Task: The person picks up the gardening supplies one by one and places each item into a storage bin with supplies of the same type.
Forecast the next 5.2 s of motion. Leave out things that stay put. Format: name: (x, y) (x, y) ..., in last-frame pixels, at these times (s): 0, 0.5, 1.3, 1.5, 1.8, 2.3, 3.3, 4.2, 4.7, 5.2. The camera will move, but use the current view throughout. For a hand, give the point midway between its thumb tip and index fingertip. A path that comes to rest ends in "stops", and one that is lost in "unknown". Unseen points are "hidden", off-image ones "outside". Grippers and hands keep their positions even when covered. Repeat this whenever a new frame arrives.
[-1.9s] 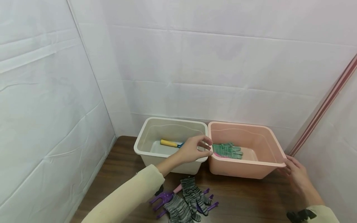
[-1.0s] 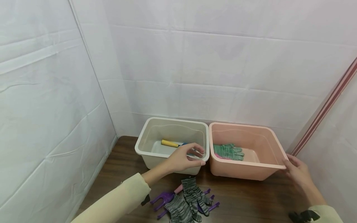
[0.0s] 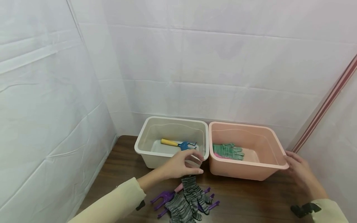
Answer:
gray and black striped glove: (196, 194) (196, 194) (196, 194) (196, 194) (196, 194) (198, 195) (200, 199) (201, 200) (202, 199) (204, 194)
left hand: (199, 162) (198, 174) (194, 180) (194, 181) (193, 182) (195, 185) (197, 190) (194, 191) (194, 190) (195, 186)

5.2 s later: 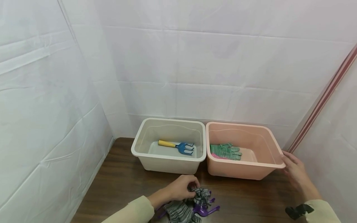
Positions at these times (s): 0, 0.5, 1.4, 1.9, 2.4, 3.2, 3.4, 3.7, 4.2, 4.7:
gray and black striped glove: (201, 196) (201, 193) (202, 190) (204, 189) (205, 187) (210, 182) (211, 180) (212, 178) (214, 174) hidden
left hand: (193, 187) (191, 184) (193, 182) (195, 181) (197, 179) (201, 174) (202, 171) (202, 170) (204, 167) unknown

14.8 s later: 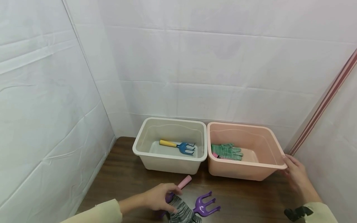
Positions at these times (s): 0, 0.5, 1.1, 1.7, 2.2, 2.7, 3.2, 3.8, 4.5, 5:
gray and black striped glove: (182, 212) (183, 212) (184, 213) (186, 212) (192, 206) (194, 201) (196, 191) (199, 185) (205, 180) hidden
left hand: (177, 198) (177, 203) (179, 204) (180, 201) (180, 193) (181, 188) (183, 180) (186, 175) (191, 169) unknown

